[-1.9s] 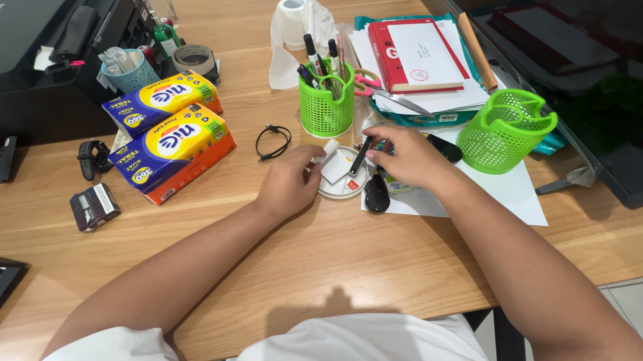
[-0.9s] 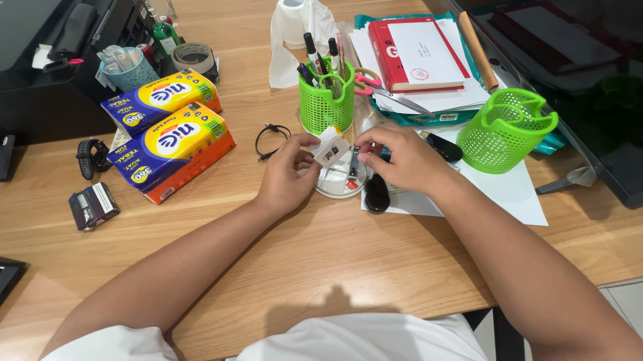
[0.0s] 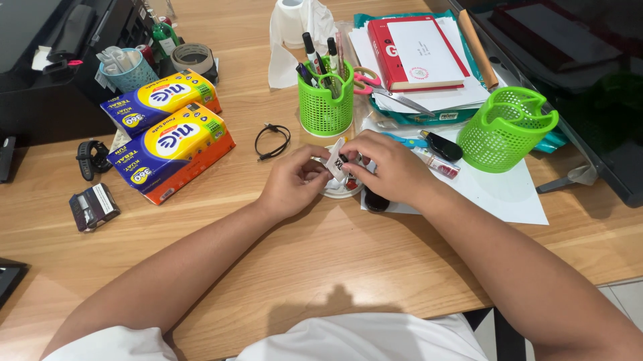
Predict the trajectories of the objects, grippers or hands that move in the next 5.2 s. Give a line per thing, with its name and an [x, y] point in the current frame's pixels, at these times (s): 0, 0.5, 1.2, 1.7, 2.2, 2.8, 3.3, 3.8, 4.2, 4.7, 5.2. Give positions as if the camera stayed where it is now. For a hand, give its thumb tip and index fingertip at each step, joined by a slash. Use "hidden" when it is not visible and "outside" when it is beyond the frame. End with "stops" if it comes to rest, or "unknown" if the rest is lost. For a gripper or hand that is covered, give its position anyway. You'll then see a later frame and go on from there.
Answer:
small white packet: [337, 160] [335, 159] [321, 159] [325, 162] [328, 164] [329, 168] [330, 169] [326, 173] [328, 153] [326, 150] [321, 148]
black and silver nail clipper: hidden hidden [353, 160] [353, 160] [349, 159] [349, 159] [347, 155] [347, 158] [347, 156] [346, 155] [345, 149]
left hand: [325, 172]/[329, 153] [327, 165]/[331, 157] [308, 156]/[314, 151] [306, 161]/[314, 162] [310, 170]/[322, 159] [318, 174]/[329, 166] [320, 176]/[331, 168] [323, 177]/[334, 170] [328, 183]/[342, 172] [342, 187]/[354, 172] [340, 186]/[345, 166]
right hand: [346, 165]/[339, 153] [348, 167]/[348, 164] [368, 158]/[364, 153] [361, 164]/[360, 163] [360, 167]/[358, 163] [360, 172]/[359, 165] [352, 178]/[347, 165] [361, 165]/[352, 158] [361, 173]/[349, 165] [362, 181]/[356, 169] [357, 173]/[354, 164]

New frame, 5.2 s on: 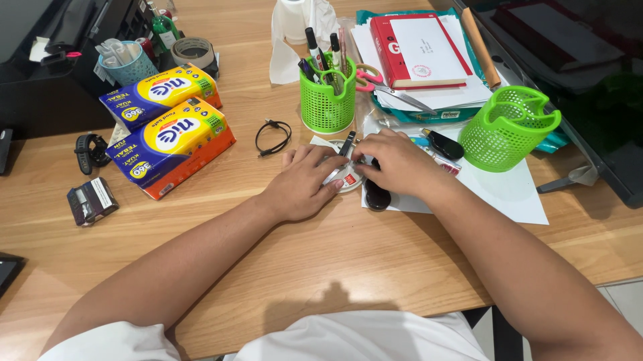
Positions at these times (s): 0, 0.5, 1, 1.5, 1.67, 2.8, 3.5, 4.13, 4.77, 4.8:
small white packet: [323, 144] [323, 144] [322, 144] [322, 143] [320, 141] [328, 150] [316, 165] stops
left hand: [341, 182]/[346, 162] [341, 182]/[345, 163] [340, 182]/[346, 163] [340, 182]/[345, 163] [335, 177]/[343, 155] [314, 150]/[315, 145] [321, 168]/[321, 159] [326, 171]/[326, 160] stops
right hand: [358, 170]/[355, 161] [370, 167]/[359, 167] [373, 168]/[358, 168] [362, 172]/[355, 171] [355, 185]/[349, 178] [353, 176]/[352, 172] [360, 166]/[360, 162] [359, 169]/[347, 159] [347, 171]/[340, 162] [346, 171]/[340, 162]

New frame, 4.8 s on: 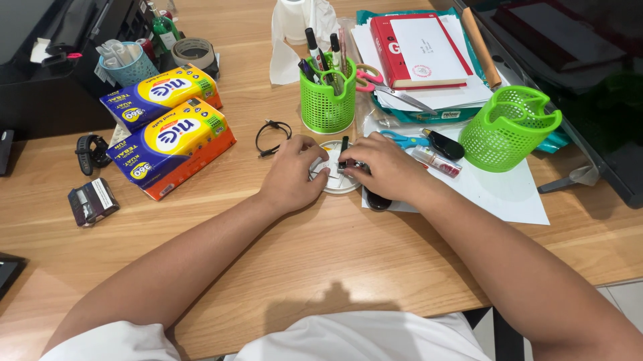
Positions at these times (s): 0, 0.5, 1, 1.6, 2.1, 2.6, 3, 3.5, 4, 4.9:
black correction tape dispenser: [378, 199] [378, 199] [378, 199] [378, 199] [375, 187] [380, 175] [375, 165] [354, 160] [352, 162] [348, 162]
left hand: [326, 172]/[325, 160] [325, 166]/[327, 152] [332, 172]/[337, 156] [330, 168]/[332, 149] [335, 173]/[338, 155] [346, 190]/[360, 170] [347, 190]/[350, 180] [336, 178]/[338, 160] [335, 176]/[342, 155] [322, 163]/[331, 153]
right hand: [346, 171]/[340, 162] [341, 171]/[335, 156] outside [367, 169]/[367, 156] [365, 199]/[367, 168] [381, 193]/[372, 168] [384, 171]/[369, 150] [370, 154]/[353, 151] [360, 165]/[355, 152] [351, 167]/[344, 156]

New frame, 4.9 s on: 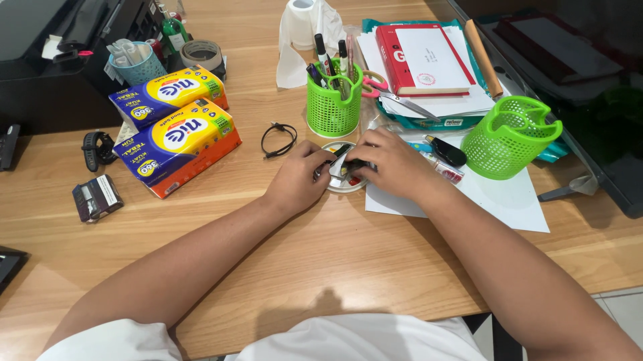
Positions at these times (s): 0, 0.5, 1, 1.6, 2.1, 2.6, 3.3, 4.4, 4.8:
green mesh pen holder: [510, 137] [510, 137] [510, 137] [510, 137] [510, 137] [510, 137] [510, 137] [518, 118] [501, 81]
blue-handled scissors: [418, 146] [418, 146] [407, 147] [397, 148] [389, 154] [393, 153] [379, 160] [405, 149] [405, 149]
left hand: [328, 167]/[336, 157] [328, 169]/[335, 158] [327, 170]/[330, 160] [334, 174]/[339, 167] [331, 170]/[337, 160] [351, 199]/[343, 147] [348, 196]/[336, 146] [347, 196]/[334, 144] [342, 192]/[336, 144]
right hand: [356, 171]/[349, 160] [355, 177]/[353, 167] [380, 150]/[368, 144] [399, 147]/[387, 139] [377, 164]/[364, 151] [382, 161]/[369, 146] [383, 172]/[369, 154] [503, 117]/[534, 68] [487, 91]/[539, 31]

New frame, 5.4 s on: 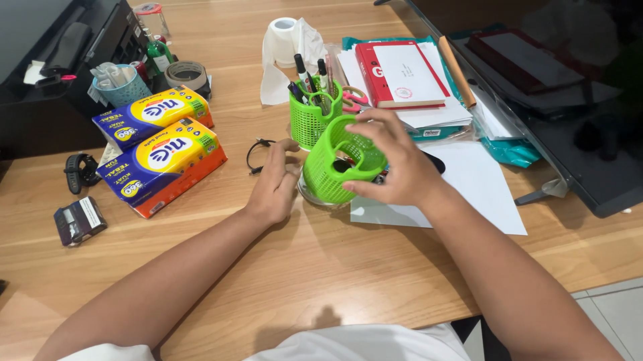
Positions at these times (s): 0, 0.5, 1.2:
green mesh pen holder: [342, 160] [330, 163] [327, 163]
left hand: [294, 175]/[299, 143] [320, 177]/[304, 137] [324, 192]/[306, 135]
right hand: [344, 185]/[347, 126] [329, 180]/[331, 134] [334, 174]/[335, 136]

